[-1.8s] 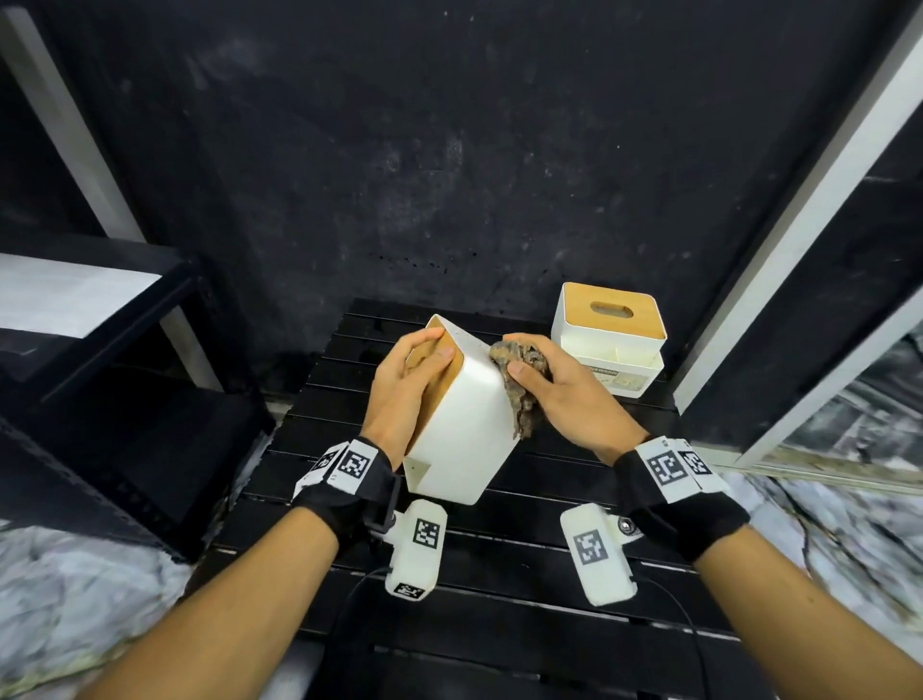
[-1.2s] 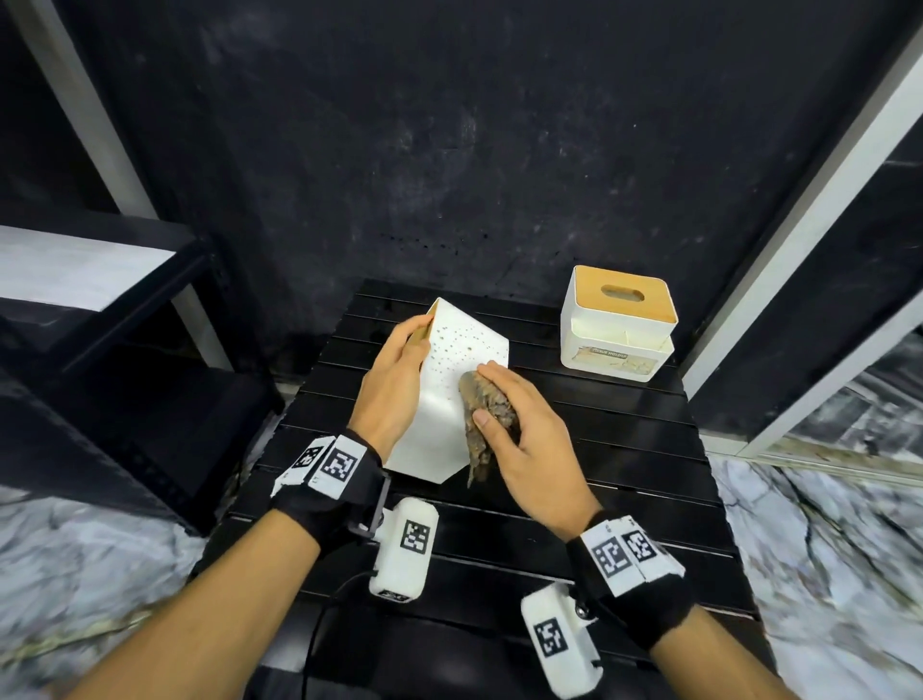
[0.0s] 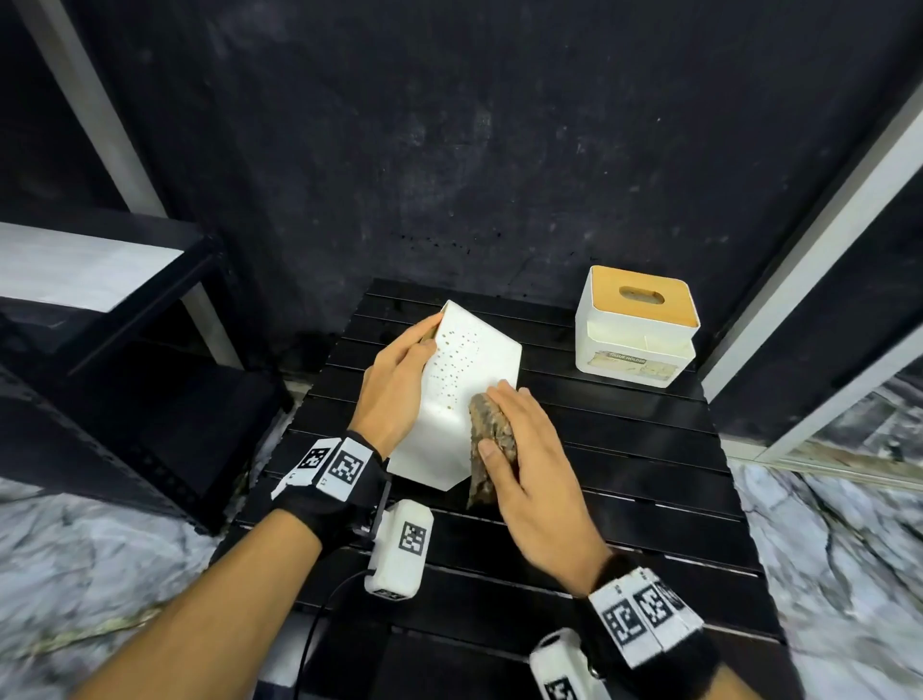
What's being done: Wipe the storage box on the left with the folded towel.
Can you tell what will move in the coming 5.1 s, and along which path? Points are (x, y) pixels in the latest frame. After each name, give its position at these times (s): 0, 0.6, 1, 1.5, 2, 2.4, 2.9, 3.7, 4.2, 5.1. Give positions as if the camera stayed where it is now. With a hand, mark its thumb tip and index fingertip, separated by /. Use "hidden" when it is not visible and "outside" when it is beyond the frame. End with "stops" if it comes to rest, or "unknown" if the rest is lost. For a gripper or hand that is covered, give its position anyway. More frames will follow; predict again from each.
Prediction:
gray-brown folded towel: (487, 440) (501, 396) (505, 355) (479, 445) (484, 349) (469, 434) (487, 349) (481, 331) (464, 396) (473, 343)
right hand: (484, 440)/(486, 384) (497, 391)/(503, 350) (498, 344)/(502, 318) (477, 446)/(478, 386) (479, 338)/(482, 314) (465, 435)/(467, 375) (483, 338)/(486, 307) (473, 319)/(476, 296) (459, 384)/(459, 343) (465, 327)/(461, 301)

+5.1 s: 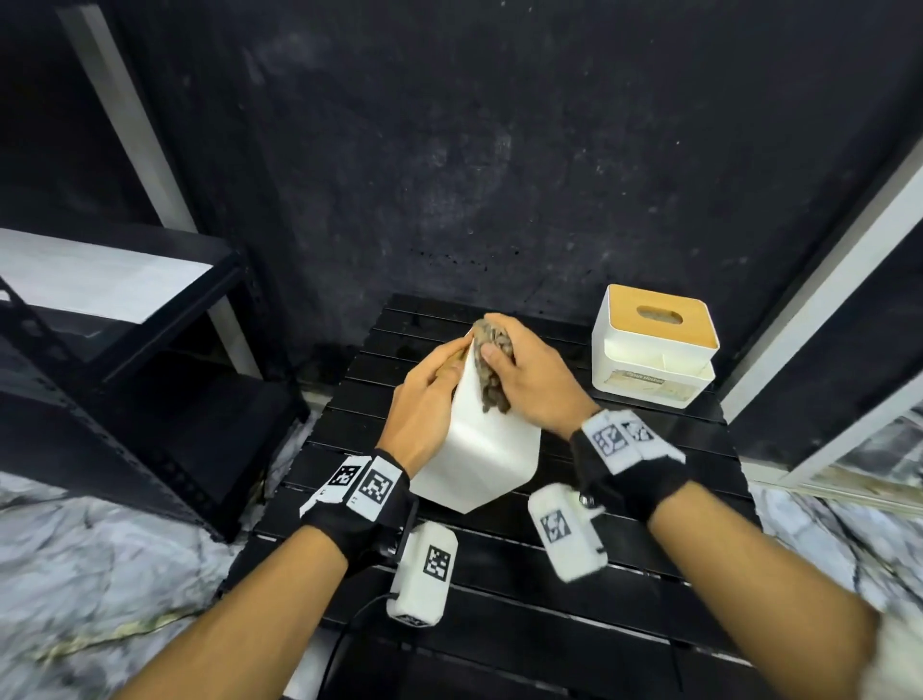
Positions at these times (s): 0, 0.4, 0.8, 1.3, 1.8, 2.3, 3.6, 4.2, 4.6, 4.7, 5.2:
white storage box with wooden lid: (475, 423) (479, 419) (482, 391) (479, 420) (473, 426) (474, 425) (472, 424) (475, 427) (466, 425) (467, 426) (477, 420)
gray-brown folded towel: (492, 361) (515, 359) (547, 341) (539, 424) (526, 409) (527, 444) (508, 381) (495, 354) (494, 410) (497, 373) (481, 439)
left hand: (460, 356)/(482, 336) (464, 347)/(462, 361) (464, 307)/(470, 306) (462, 364)/(469, 341) (449, 369)/(461, 349) (456, 366)/(466, 348) (445, 368)/(457, 348) (448, 367)/(459, 347) (444, 370)/(456, 349) (446, 368)/(456, 348) (454, 369)/(466, 347)
right hand: (485, 345)/(480, 319) (507, 333)/(498, 325) (543, 314)/(533, 298) (535, 413)/(534, 376) (523, 400)/(523, 366) (523, 436)/(524, 392) (505, 370)/(504, 334) (495, 343)/(497, 314) (489, 402)/(487, 358) (495, 363)/(494, 331) (474, 432)/(472, 378)

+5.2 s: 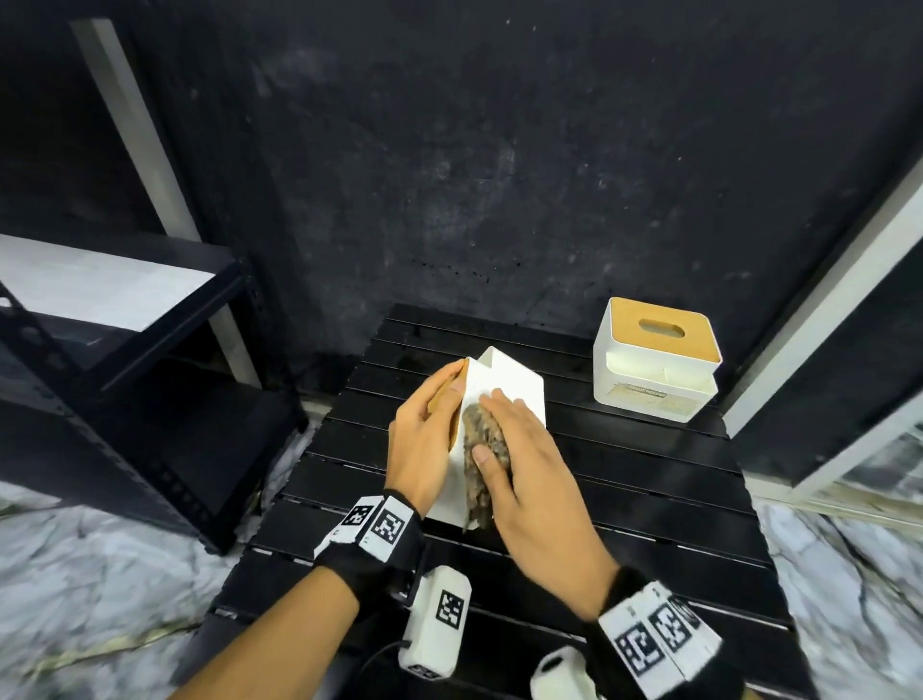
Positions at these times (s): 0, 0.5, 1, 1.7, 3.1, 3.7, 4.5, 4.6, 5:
gray-brown folded towel: (483, 453) (486, 457) (498, 374) (531, 386) (519, 458) (518, 395) (517, 435) (504, 452) (509, 360)
left hand: (456, 381)/(468, 360) (463, 377)/(477, 360) (464, 373)/(474, 361) (464, 344)/(482, 382) (449, 373)/(462, 358) (439, 370)/(453, 342) stops
right hand: (476, 446)/(474, 392) (478, 455)/(478, 399) (491, 358)/(487, 337) (530, 378)/(532, 332) (518, 455)/(520, 410) (517, 387)/(522, 358) (514, 428)/(515, 386) (501, 454)/(503, 404) (505, 349)/(503, 328)

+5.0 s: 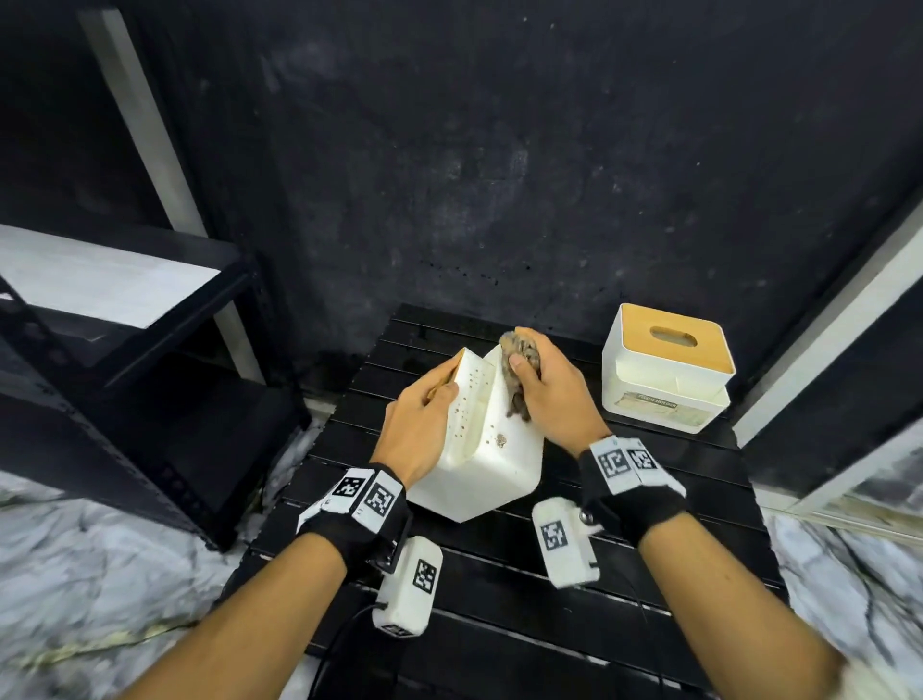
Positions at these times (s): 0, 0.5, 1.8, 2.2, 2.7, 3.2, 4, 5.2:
white storage box with wooden lid: (477, 434) (472, 431) (469, 427) (477, 433) (473, 433) (475, 433) (514, 460) (521, 449)
gray-brown folded towel: (518, 368) (506, 453) (492, 454) (511, 354) (505, 361) (508, 392) (553, 411) (583, 439)
left hand: (450, 379)/(465, 349) (449, 381)/(463, 351) (446, 378)/(461, 352) (444, 378)/(458, 349) (441, 379)/(455, 349) (439, 383)/(452, 353) (470, 441)/(459, 365) (512, 489)/(498, 390)
right hand: (513, 357)/(512, 334) (501, 446)/(502, 399) (483, 460)/(493, 404) (507, 339)/(499, 329) (500, 346)/(494, 329) (490, 381)/(497, 358) (558, 451)/(513, 395) (561, 444)/(582, 413)

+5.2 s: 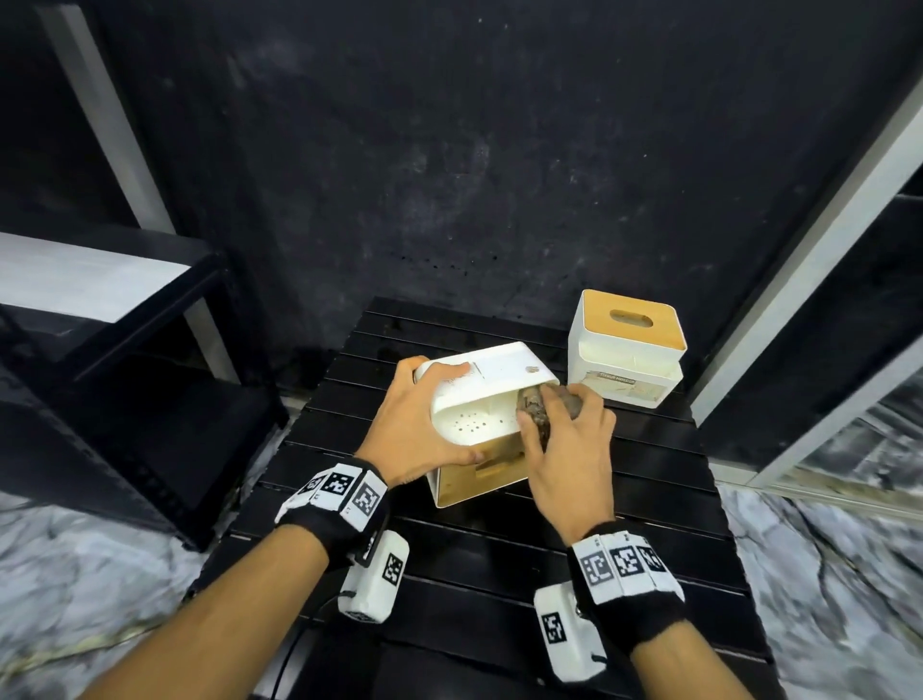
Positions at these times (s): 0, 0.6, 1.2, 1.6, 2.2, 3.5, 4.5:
gray-brown folded towel: (544, 408) (509, 415) (515, 415) (520, 410) (513, 417) (468, 434) (477, 437)
left hand: (480, 459)/(464, 367) (484, 459)/(466, 369) (486, 464)/(466, 371) (481, 463)/(463, 371) (483, 465)/(462, 371) (453, 396)/(458, 361) (450, 393)/(457, 360)
right hand: (523, 413)/(543, 385) (502, 423)/(513, 393) (503, 422)/(514, 392) (513, 414)/(525, 388) (506, 420)/(516, 389) (459, 440)/(471, 420) (466, 450)/(476, 415)

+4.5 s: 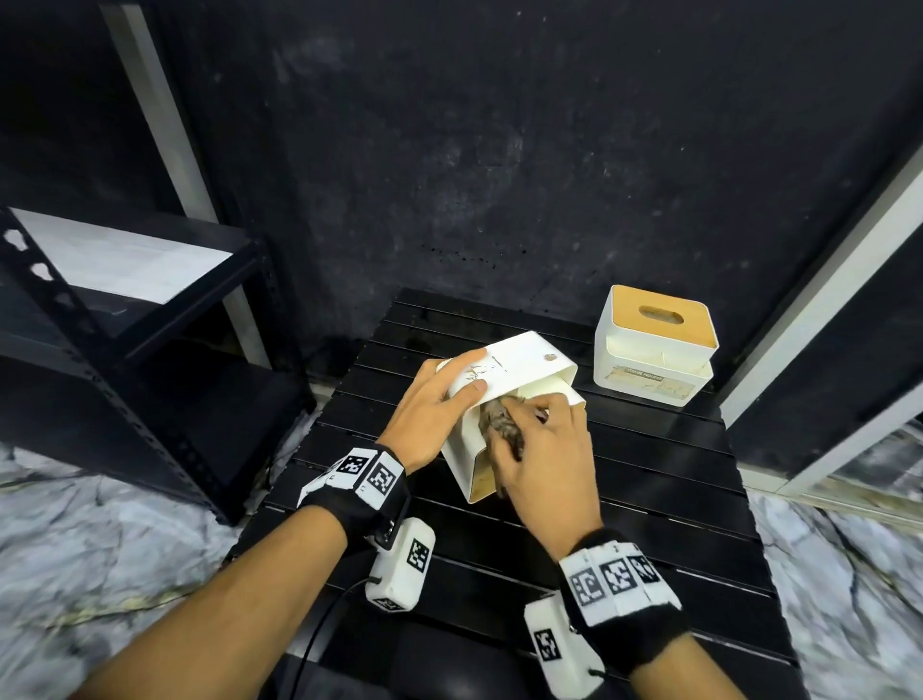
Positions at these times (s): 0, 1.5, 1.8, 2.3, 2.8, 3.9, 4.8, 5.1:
white storage box with wooden lid: (508, 410) (511, 410) (510, 409) (512, 414) (505, 445) (497, 449) (506, 447) (495, 449)
gray-brown folded towel: (503, 423) (489, 430) (493, 427) (558, 420) (574, 402) (536, 398) (462, 481) (507, 434)
left hand: (478, 380)/(486, 348) (478, 381)/(489, 351) (477, 380)/(487, 350) (501, 398)/(484, 348) (459, 370)/(470, 378) (473, 507)/(444, 393) stops
right hand: (493, 435)/(503, 402) (472, 441)/(478, 413) (485, 430)/(494, 411) (548, 424)/(550, 393) (568, 393)/(572, 367) (536, 406)/(540, 374) (470, 497)/(444, 451) (513, 443)/(489, 411)

